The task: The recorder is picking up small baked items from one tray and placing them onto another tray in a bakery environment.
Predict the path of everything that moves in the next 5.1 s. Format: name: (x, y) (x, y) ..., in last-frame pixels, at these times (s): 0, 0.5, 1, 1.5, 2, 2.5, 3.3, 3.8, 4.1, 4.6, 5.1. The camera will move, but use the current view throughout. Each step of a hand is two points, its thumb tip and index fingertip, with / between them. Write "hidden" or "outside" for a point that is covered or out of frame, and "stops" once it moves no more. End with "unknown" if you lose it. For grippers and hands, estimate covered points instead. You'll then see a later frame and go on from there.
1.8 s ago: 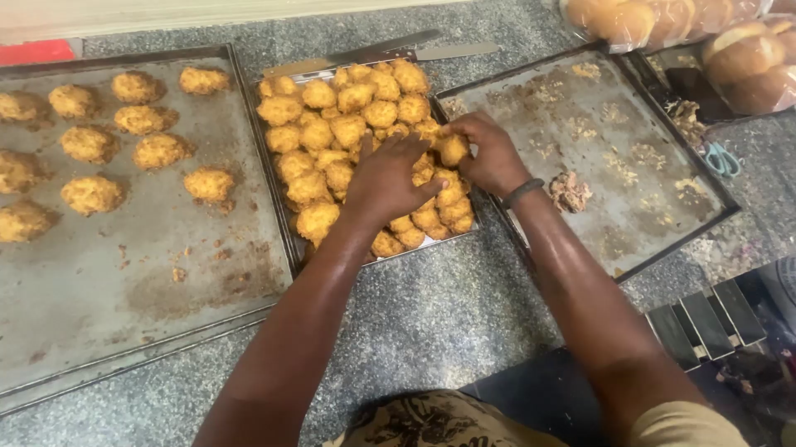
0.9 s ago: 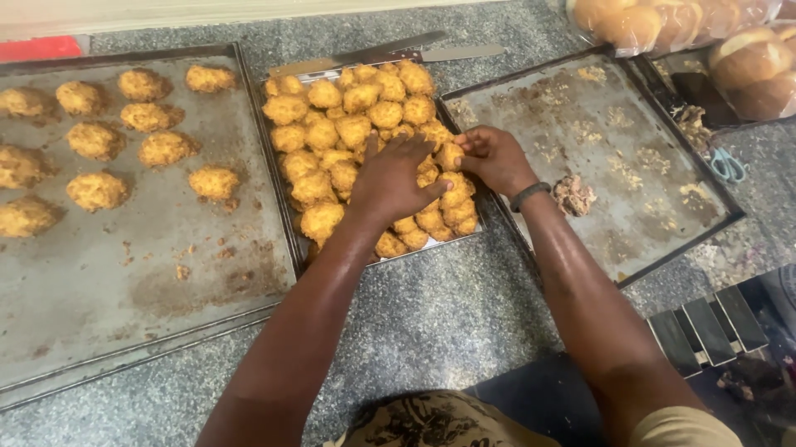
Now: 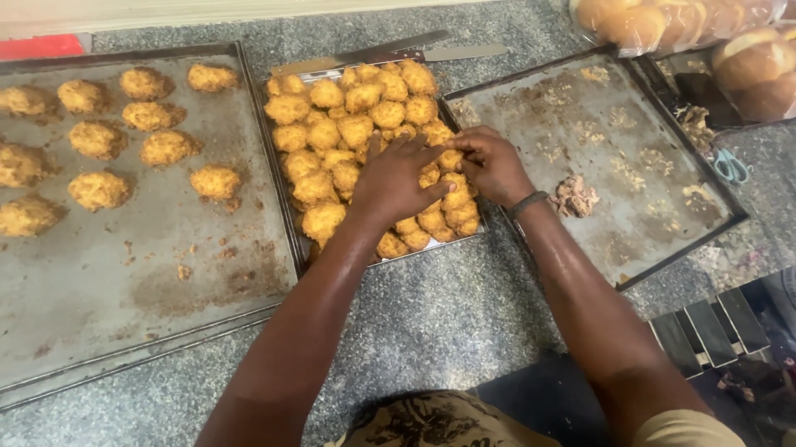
golden baked ball: (215, 181) (215, 181) (215, 181) (215, 181) (215, 181) (215, 181) (186, 199) (172, 209) (172, 210) (197, 200) (321, 171)
left hand: (454, 188)/(438, 150) (454, 188)/(439, 151) (463, 210)/(442, 145) (460, 210)/(439, 148) (460, 207)/(443, 145) (420, 170)/(400, 117) (154, 229)/(127, 183) (161, 241)/(136, 190) (150, 232)/(131, 185) (175, 203)/(168, 181) (299, 171)/(298, 149)
right hand: (455, 165)/(448, 146) (455, 162)/(448, 142) (457, 161)/(456, 147) (454, 163)/(451, 145) (459, 159)/(457, 141) (457, 144)/(456, 132) (198, 220)/(185, 179) (189, 225)/(168, 192) (182, 234)/(169, 190) (186, 233)/(191, 191) (321, 202)/(334, 169)

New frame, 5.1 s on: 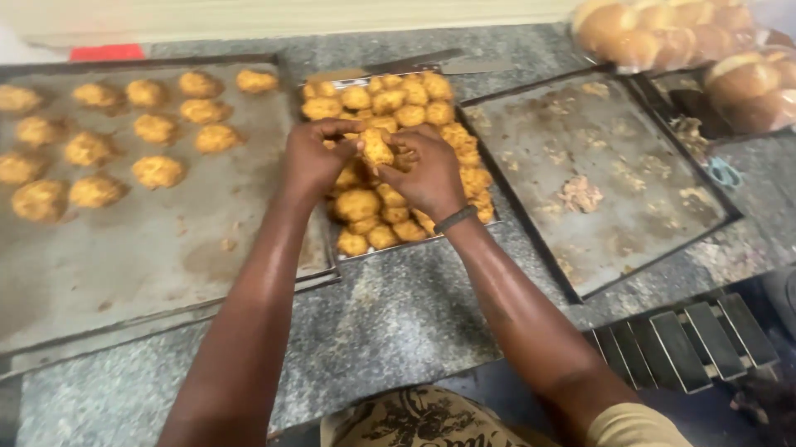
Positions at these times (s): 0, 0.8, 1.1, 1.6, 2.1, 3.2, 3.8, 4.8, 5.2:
golden baked ball: (376, 147) (479, 150) (478, 149) (479, 146) (478, 144) (496, 124) (473, 138) stops
left hand: (360, 143)/(359, 126) (471, 141)/(474, 133) (468, 146)/(473, 133) (467, 144)/(468, 133) (466, 148)/(465, 121) (421, 107)/(419, 94) (404, 138)/(401, 122) (403, 142)/(392, 126) (413, 156)/(402, 138)
right hand: (379, 168)/(391, 140) (481, 168)/(494, 148) (479, 166)/(492, 144) (476, 158)/(485, 146) (480, 152)/(488, 135) (495, 131)/(506, 119) (467, 148)/(481, 135) (472, 151)/(483, 141) (470, 147)/(474, 131)

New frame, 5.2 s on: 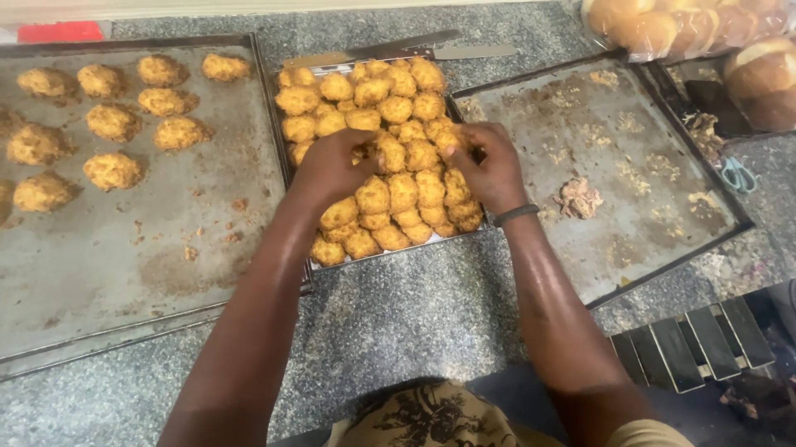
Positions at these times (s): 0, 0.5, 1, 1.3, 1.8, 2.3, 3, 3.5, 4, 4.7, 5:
golden baked ball: (450, 143) (452, 145) (456, 132) (459, 158) (456, 160) (457, 160) (459, 161) (441, 127) (398, 107) (309, 126) (309, 134)
left hand: (384, 161)/(373, 138) (378, 154)/(368, 134) (374, 159)/(365, 141) (375, 164)/(367, 142) (376, 169)/(369, 146) (367, 140)/(362, 133) (361, 144)/(355, 131) (358, 152)/(350, 134) (315, 114)/(311, 105) (295, 134)/(289, 119) (293, 142)/(289, 128)
right hand: (449, 150)/(456, 131) (458, 144)/(458, 136) (453, 147)/(461, 127) (456, 177)/(465, 152) (451, 180)/(461, 158) (472, 163)/(479, 142) (456, 176)/(471, 153) (443, 141)/(456, 125) (401, 118)/(415, 98) (314, 143)/(326, 131) (310, 151)/(322, 136)

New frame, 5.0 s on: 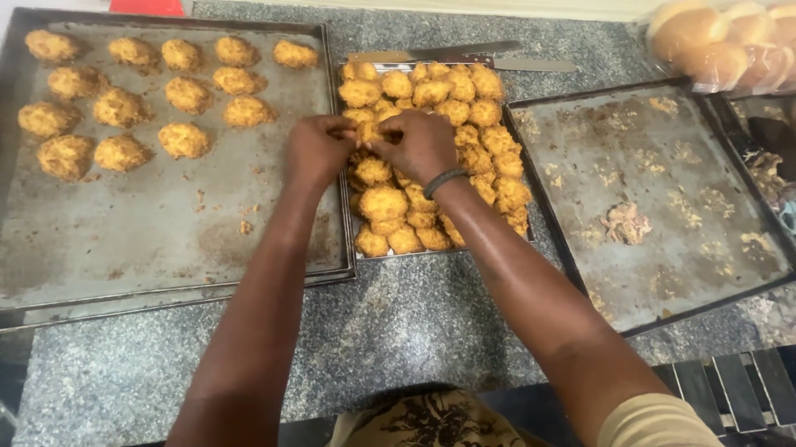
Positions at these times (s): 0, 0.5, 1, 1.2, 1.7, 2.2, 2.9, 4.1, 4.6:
golden baked ball: (369, 133) (366, 133) (356, 142) stops
golden baked ball: (183, 140) (183, 140) (183, 140) (183, 140) (187, 147) (205, 147) (285, 145) (401, 103) (421, 109)
left hand: (354, 139)/(351, 125) (353, 142)/(345, 124) (280, 149)/(273, 134) (197, 157)/(185, 134) (132, 172)/(116, 135) (148, 168)/(142, 132) (251, 146)/(243, 121) (395, 99)/(388, 81) (389, 117)/(386, 98)
right hand: (369, 149)/(382, 137) (366, 145)/(381, 138) (318, 139)/(328, 133) (251, 165)/(262, 153) (178, 178)/(175, 139) (191, 167)/(182, 132) (271, 168)/(278, 128) (394, 125)/(413, 84) (409, 135)/(422, 90)

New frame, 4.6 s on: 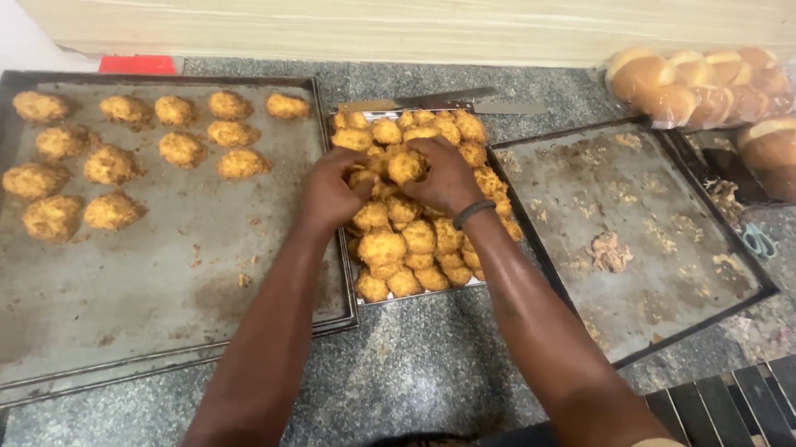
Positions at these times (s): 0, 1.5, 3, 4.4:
golden baked ball: (405, 166) (390, 173) (398, 177) (398, 177)
golden baked ball: (113, 211) (113, 211) (113, 211) (231, 215)
left hand: (374, 178)/(370, 161) (370, 189)/(364, 160) (51, 259)/(32, 225) (147, 232)/(140, 204)
right hand: (395, 195)/(405, 152) (388, 187)/(381, 158) (164, 273)/(151, 245) (208, 261)/(205, 215)

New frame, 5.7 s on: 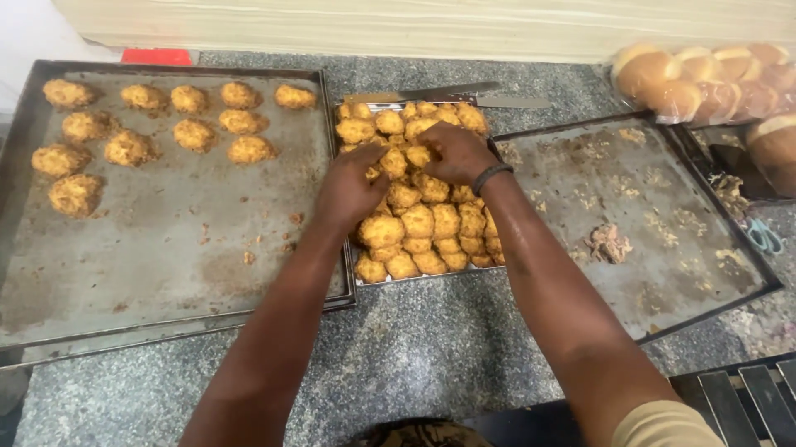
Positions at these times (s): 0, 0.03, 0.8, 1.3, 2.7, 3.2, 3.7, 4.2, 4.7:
golden baked ball: (419, 155) (419, 155) (417, 156) (418, 158) (404, 174) stops
golden baked ball: (75, 195) (75, 195) (75, 195) (75, 195) (76, 206) (96, 202) (146, 211) (204, 197) (247, 193)
left hand: (389, 176)/(384, 147) (389, 175)/(384, 147) (393, 178)/(392, 154) (394, 178)/(392, 151) (16, 229)/outside (29, 228)/(3, 200) (77, 215)/(73, 197) (152, 217)/(150, 189) (215, 218)/(204, 185)
right hand: (427, 169)/(419, 144) (425, 169)/(419, 145) (420, 160)/(413, 147) (421, 159)/(417, 149) (56, 238)/(42, 210) (73, 217)/(48, 186) (122, 222)/(108, 185) (191, 209)/(197, 185) (247, 202)/(251, 187)

